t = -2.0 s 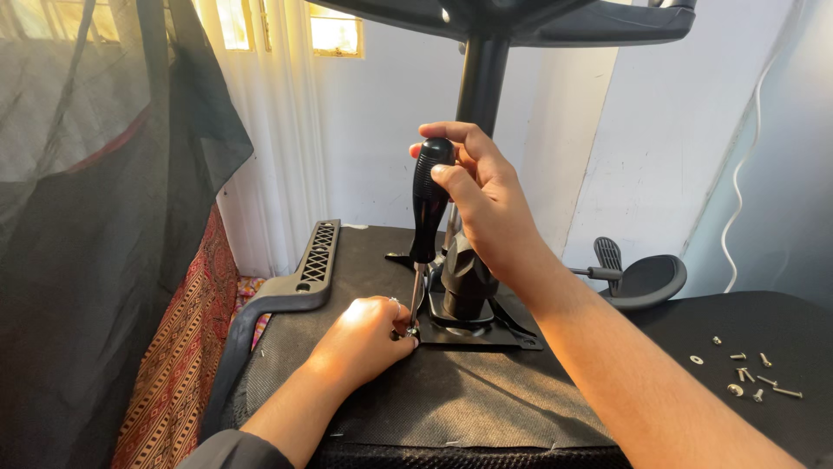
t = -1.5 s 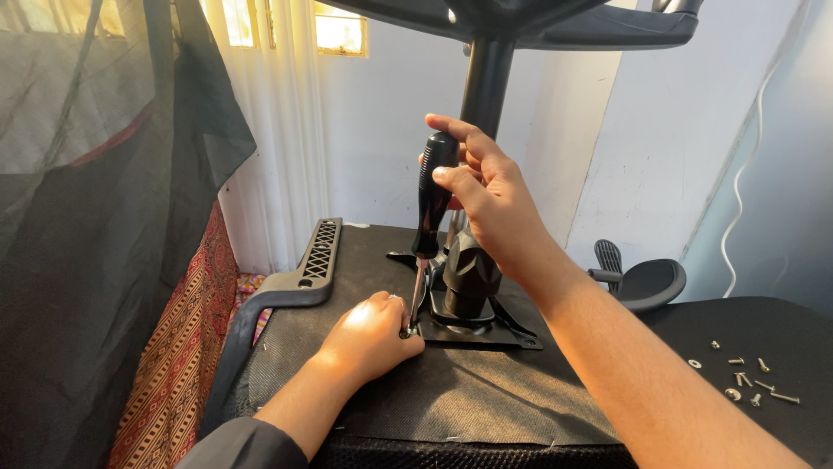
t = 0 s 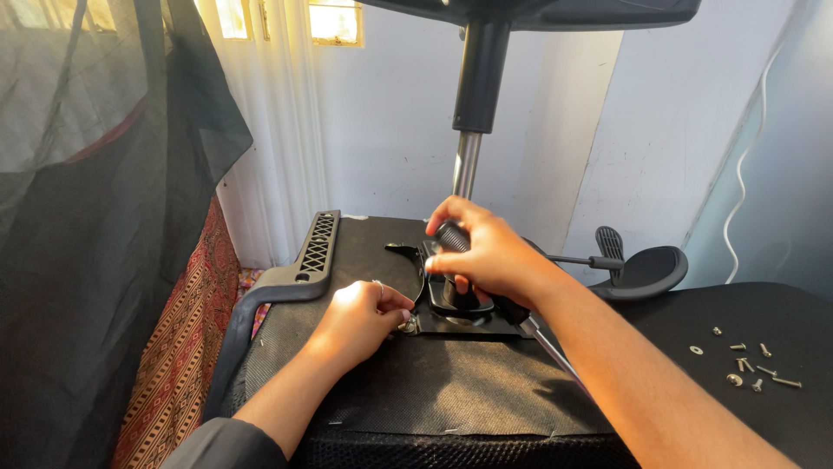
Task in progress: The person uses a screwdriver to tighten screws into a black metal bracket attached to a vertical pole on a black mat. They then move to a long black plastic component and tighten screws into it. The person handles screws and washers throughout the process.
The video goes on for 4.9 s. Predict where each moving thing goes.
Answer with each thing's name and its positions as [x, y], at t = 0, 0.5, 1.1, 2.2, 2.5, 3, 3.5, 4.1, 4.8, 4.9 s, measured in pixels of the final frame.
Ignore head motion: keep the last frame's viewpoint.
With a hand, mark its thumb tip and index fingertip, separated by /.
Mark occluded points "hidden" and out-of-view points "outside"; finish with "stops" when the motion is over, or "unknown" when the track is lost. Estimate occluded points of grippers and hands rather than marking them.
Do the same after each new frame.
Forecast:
black-handled screwdriver: [505, 302] [429, 300] [427, 301] [427, 302] [429, 300] [429, 300] [431, 297] [461, 324] [501, 358] [499, 359]
metal screw with washer: [410, 320] [404, 316] [404, 319] [405, 323] [407, 320] [404, 314] [405, 313] [403, 302] [415, 305] [417, 303]
left hand: [406, 315]/[407, 305] [390, 299]/[399, 300] [401, 324]/[403, 312] [408, 334]/[401, 323] [409, 326]/[405, 319] [399, 309]/[405, 305] [404, 315]/[407, 301] [402, 307]/[404, 291] [410, 302]/[410, 300] [413, 301]/[415, 300]
right hand: [431, 267]/[435, 237] [404, 325]/[413, 304] [407, 325]/[410, 308] [411, 325]/[407, 306] [406, 324]/[407, 304] [401, 318]/[406, 309] [399, 303]/[407, 308] [409, 306]/[407, 307] [414, 306]/[416, 312] [416, 304]/[416, 308]

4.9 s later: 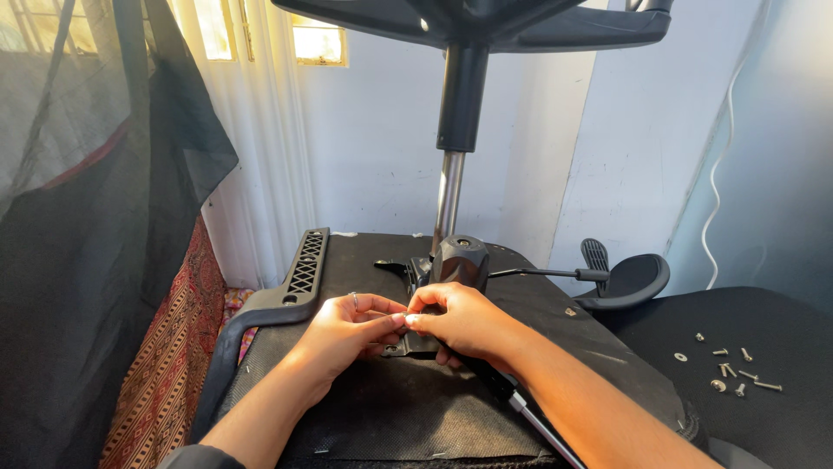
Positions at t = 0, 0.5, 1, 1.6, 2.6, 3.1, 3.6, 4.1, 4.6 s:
black-handled screwdriver: [489, 374] [574, 363] [729, 361] [806, 461] outside [760, 400] [595, 248] [456, 233] [424, 245]
metal screw with washer: [405, 320] [476, 278] [643, 272] [735, 380] [751, 399] [704, 376] stops
left hand: [402, 317]/[405, 316] [406, 330]/[409, 317] [407, 335]/[409, 330] [403, 332]/[402, 331] [401, 336]/[402, 334] [400, 338]/[401, 334] [380, 332]/[384, 320] [385, 340]/[386, 322] [378, 341]/[383, 328]
right hand: [405, 321]/[406, 325] [477, 280]/[480, 294] [651, 276]/[651, 287] [742, 387]/[742, 392] [764, 423]/[773, 430] [704, 319]/[712, 327] [575, 166]/[569, 153] [471, 168]/[478, 150] [435, 178]/[441, 161]

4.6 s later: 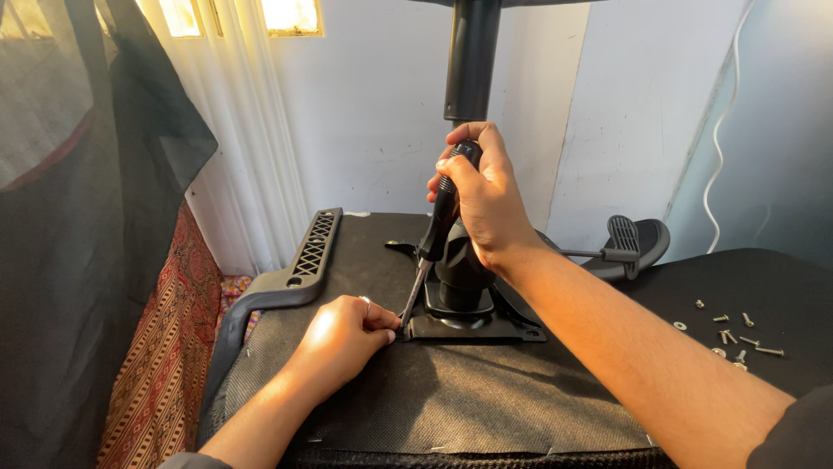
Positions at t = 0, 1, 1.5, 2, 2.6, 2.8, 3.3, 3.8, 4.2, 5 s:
black-handled screwdriver: [436, 234] [409, 237] [410, 236] [409, 232] [412, 237] [410, 234] [408, 233] [413, 232] [412, 230] [405, 232]
right hand: [445, 161]/[450, 142] [412, 158]/[407, 138] [401, 171]/[402, 142] [404, 180]/[402, 145] [410, 175]/[409, 144] [421, 169]/[402, 138] [414, 170]/[398, 140] [418, 160]/[405, 141] [415, 161]/[405, 140] [408, 172]/[392, 130]

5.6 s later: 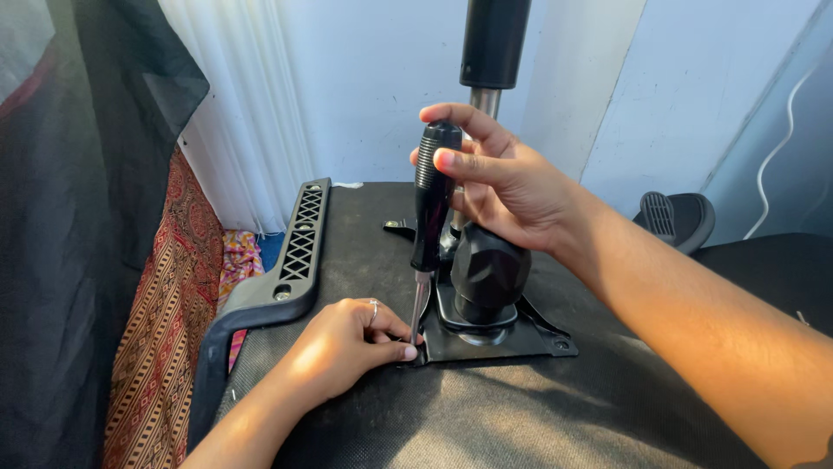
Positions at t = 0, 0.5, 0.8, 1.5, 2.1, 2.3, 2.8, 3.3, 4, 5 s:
black-handled screwdriver: [428, 240] [425, 240] [411, 241] [423, 235] [416, 234] [413, 232] [427, 233] [425, 230] [427, 230] [418, 229]
right hand: [443, 158]/[427, 116] [439, 166]/[421, 123] [440, 167]/[417, 120] [427, 176]/[422, 122] [429, 176]/[421, 119] [439, 167]/[422, 116] [442, 159]/[435, 116] [449, 154]/[434, 117] [446, 157]/[434, 117] [438, 162]/[426, 115]

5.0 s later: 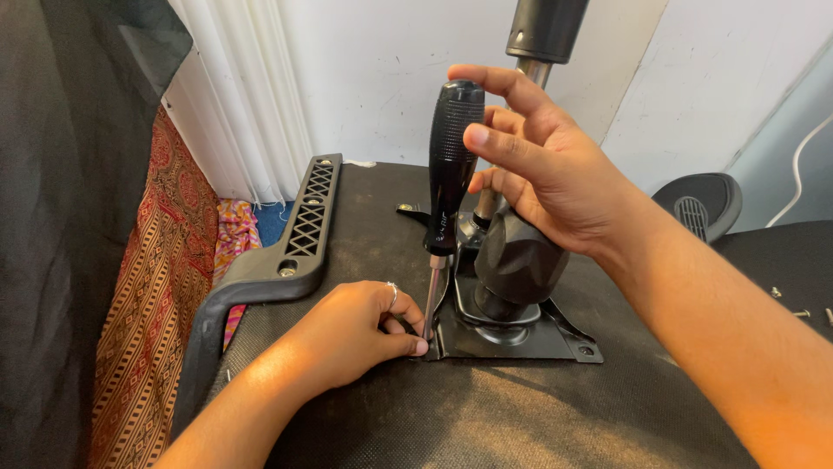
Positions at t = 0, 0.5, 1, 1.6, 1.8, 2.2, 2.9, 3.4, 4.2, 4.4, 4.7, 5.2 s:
black-handled screwdriver: [442, 219] [445, 215] [450, 216] [445, 219] [443, 218] [440, 221] [441, 221] [455, 221] [464, 226] [465, 223] [467, 224] [450, 224]
right hand: [473, 138]/[455, 78] [487, 114]/[463, 75] [491, 135]/[471, 82] [480, 137]/[458, 72] [476, 133]/[455, 78] [477, 137]/[450, 76] [477, 142]/[451, 75] [478, 134]/[468, 82] [477, 118]/[489, 95] [484, 120]/[483, 93] [481, 138]/[495, 94] [475, 131]/[473, 83]

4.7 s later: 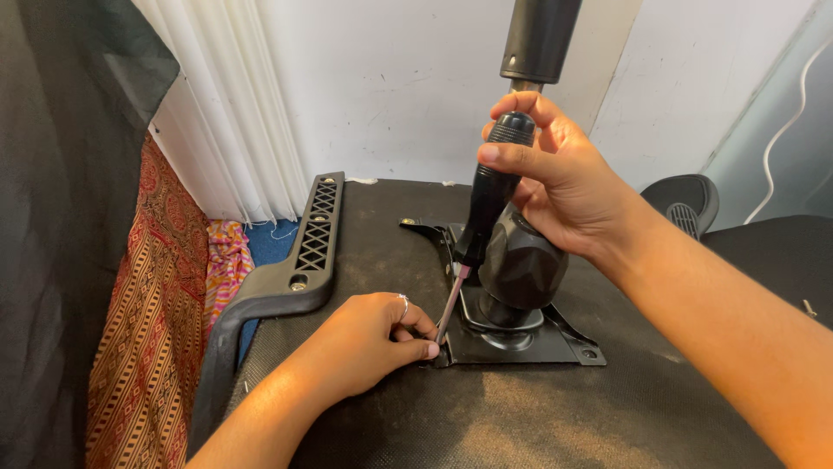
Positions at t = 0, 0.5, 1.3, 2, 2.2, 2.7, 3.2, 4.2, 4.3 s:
black-handled screwdriver: [476, 232] [460, 232] [463, 229] [454, 229] [453, 230] [448, 228] [452, 230] [455, 229] [459, 229]
right hand: [488, 152]/[498, 111] [482, 145]/[477, 102] [483, 141]/[479, 101] [500, 136]/[470, 98] [493, 140]/[463, 98] [477, 163]/[458, 86] [462, 174]/[456, 98] [475, 163]/[465, 100] [474, 162]/[468, 103]

